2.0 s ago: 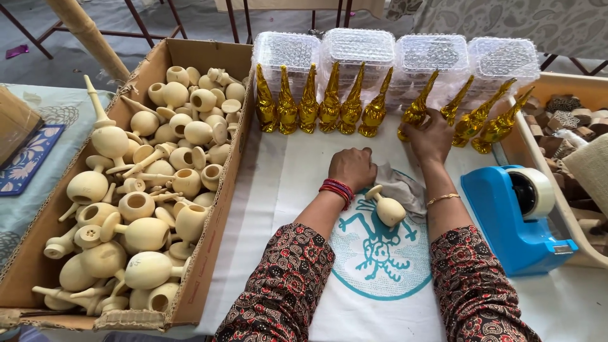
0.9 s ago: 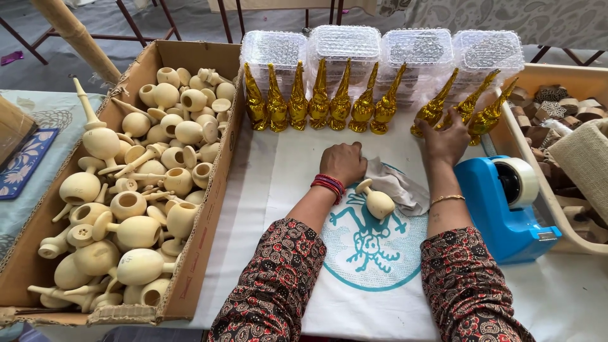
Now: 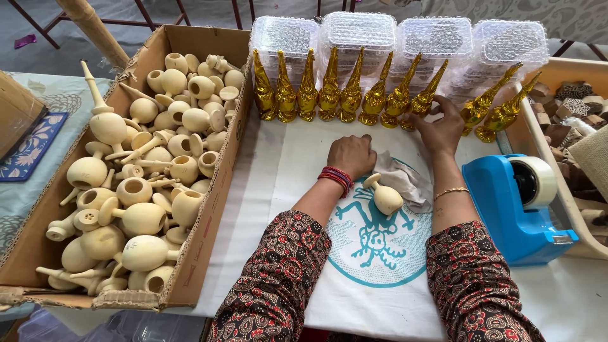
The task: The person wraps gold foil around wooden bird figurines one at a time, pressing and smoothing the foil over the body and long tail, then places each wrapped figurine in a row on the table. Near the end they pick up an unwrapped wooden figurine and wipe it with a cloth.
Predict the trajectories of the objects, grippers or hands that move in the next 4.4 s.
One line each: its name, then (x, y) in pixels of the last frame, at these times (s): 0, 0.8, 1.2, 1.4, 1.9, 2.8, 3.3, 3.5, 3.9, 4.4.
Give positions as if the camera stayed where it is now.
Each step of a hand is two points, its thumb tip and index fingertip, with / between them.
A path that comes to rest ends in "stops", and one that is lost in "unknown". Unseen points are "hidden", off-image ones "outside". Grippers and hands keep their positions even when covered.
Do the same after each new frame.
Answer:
gold foil-wrapped figurine: (424, 100) (427, 100) (425, 99) (424, 99) (439, 101) (406, 105) (414, 114) (410, 114) (410, 111) (406, 115)
left hand: (372, 149)/(365, 148) (372, 150)/(365, 149) (372, 150)/(366, 149) (372, 150)/(365, 149) (382, 141)/(379, 140) (389, 140)/(381, 120) (377, 125)/(375, 119) (381, 129)/(371, 128) (382, 134)/(379, 130) (370, 122)/(367, 116)
right hand: (408, 115)/(431, 97) (416, 116)/(433, 92) (412, 115)/(424, 97) (412, 115)/(421, 97) (436, 115)/(438, 98) (397, 125)/(399, 101) (410, 128)/(409, 97) (403, 128)/(406, 98) (401, 127)/(403, 96) (396, 129)/(399, 99)

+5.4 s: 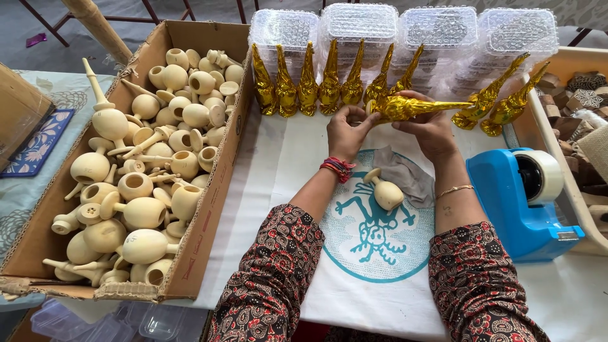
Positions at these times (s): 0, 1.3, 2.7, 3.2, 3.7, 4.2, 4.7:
gold foil-wrapped figurine: (405, 107) (390, 116) (399, 102) (399, 113) (401, 123) (396, 103) (372, 106)
left hand: (375, 112)/(363, 115) (370, 123)/(367, 123) (363, 110)/(358, 110) (367, 113)/(363, 111) (365, 112)/(358, 111) (359, 125)/(355, 113) (378, 134)/(370, 118)
right hand: (398, 124)/(404, 91) (387, 136)/(385, 107) (390, 118)/(397, 91) (394, 130)/(395, 101) (399, 143)/(395, 112) (387, 122)/(391, 104) (358, 122)/(374, 105)

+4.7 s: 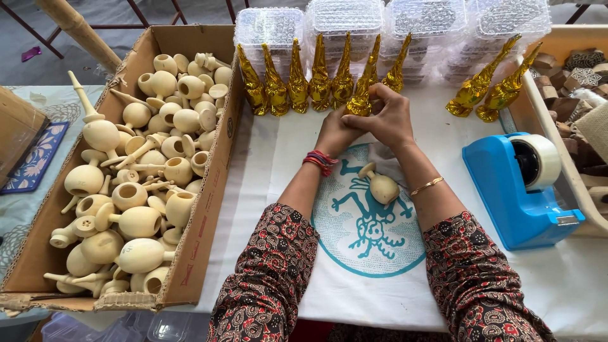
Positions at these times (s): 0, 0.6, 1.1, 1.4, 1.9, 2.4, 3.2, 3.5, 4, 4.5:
gold foil-wrapped figurine: (360, 99) (329, 96) (332, 98) (332, 96) (332, 100) (336, 98) (355, 103) (356, 107) (359, 110) (349, 108)
left hand: (369, 127)/(360, 111) (354, 113)/(345, 92) (354, 113)/(343, 92) (352, 109)/(342, 91) (354, 115)/(344, 93) (361, 120)/(354, 93) (367, 130)/(354, 97) (367, 133)/(358, 114) (364, 150)/(351, 101) (360, 135)/(363, 125)
right hand: (347, 116)/(361, 98) (366, 92)/(362, 94) (350, 115)/(350, 116) (352, 108)/(353, 110) (362, 108)/(363, 107) (364, 117)/(365, 102) (340, 121)/(353, 91) (343, 125)/(357, 113) (347, 129)/(356, 110) (337, 138)/(349, 117)

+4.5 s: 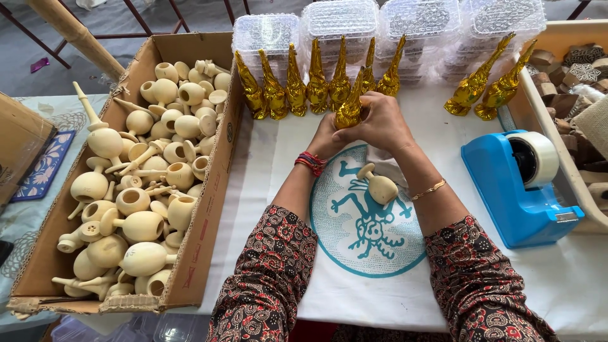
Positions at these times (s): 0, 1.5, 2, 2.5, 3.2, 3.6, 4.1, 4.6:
gold foil-wrapped figurine: (350, 108) (345, 112) (360, 121) (360, 126) (352, 114) (359, 123) (376, 106) (371, 113)
left hand: (361, 135)/(363, 126) (356, 134)/(357, 127) (362, 147)/(357, 134) (363, 153)/(357, 118) (357, 134)/(352, 119) (365, 144)/(360, 127) (371, 153)/(353, 98) (362, 138)/(361, 120)
right hand: (337, 139)/(349, 117) (333, 138)/(347, 113) (352, 145)/(356, 125) (357, 151)/(350, 123) (343, 133)/(350, 118) (355, 143)/(354, 121) (373, 127)/(371, 98) (371, 143)/(373, 121)

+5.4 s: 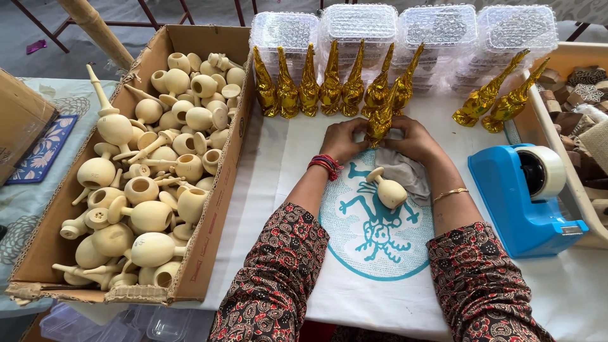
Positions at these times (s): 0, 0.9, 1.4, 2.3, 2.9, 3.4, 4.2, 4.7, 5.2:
gold foil-wrapped figurine: (381, 120) (435, 102) (428, 90) stops
gold foil-wrapped figurine: (483, 97) (483, 97) (483, 97) (482, 89) (480, 91) (452, 93) stops
gold foil-wrapped figurine: (511, 103) (511, 103) (511, 103) (511, 103) (511, 103) (511, 103) (505, 101) (502, 100) (497, 101)
left hand: (369, 144)/(370, 126) (360, 132)/(359, 108) (360, 132)/(360, 106) (364, 142)/(367, 120) (367, 149)/(377, 137) (368, 150)/(376, 131) (368, 152)/(378, 136) (369, 156)/(380, 141) (369, 157)/(380, 144)
right hand: (381, 145)/(377, 130) (415, 121)/(424, 101) (421, 110)/(431, 81) (449, 100)/(493, 86) (455, 96)/(503, 83) (434, 97)/(457, 84) (462, 87)/(514, 57) (508, 84)/(562, 52) (514, 78)/(524, 77)

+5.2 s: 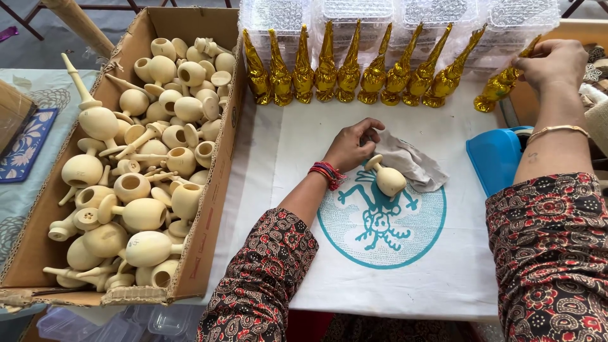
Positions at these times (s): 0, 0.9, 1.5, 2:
gold foil-wrapped figurine: (503, 82) (476, 80) hidden hidden
bare wooden figurine: (389, 179) (389, 179) (397, 188) (391, 148)
small grey cloth: (413, 161) (413, 161) (412, 160) (430, 142)
left hand: (370, 143)/(381, 130) (369, 137)/(381, 123) (375, 172)/(375, 156) (379, 153)/(375, 135)
right hand: (517, 58)/(526, 57) (485, 67)/(511, 44) (406, 158)/(410, 138) (426, 118)/(419, 124)

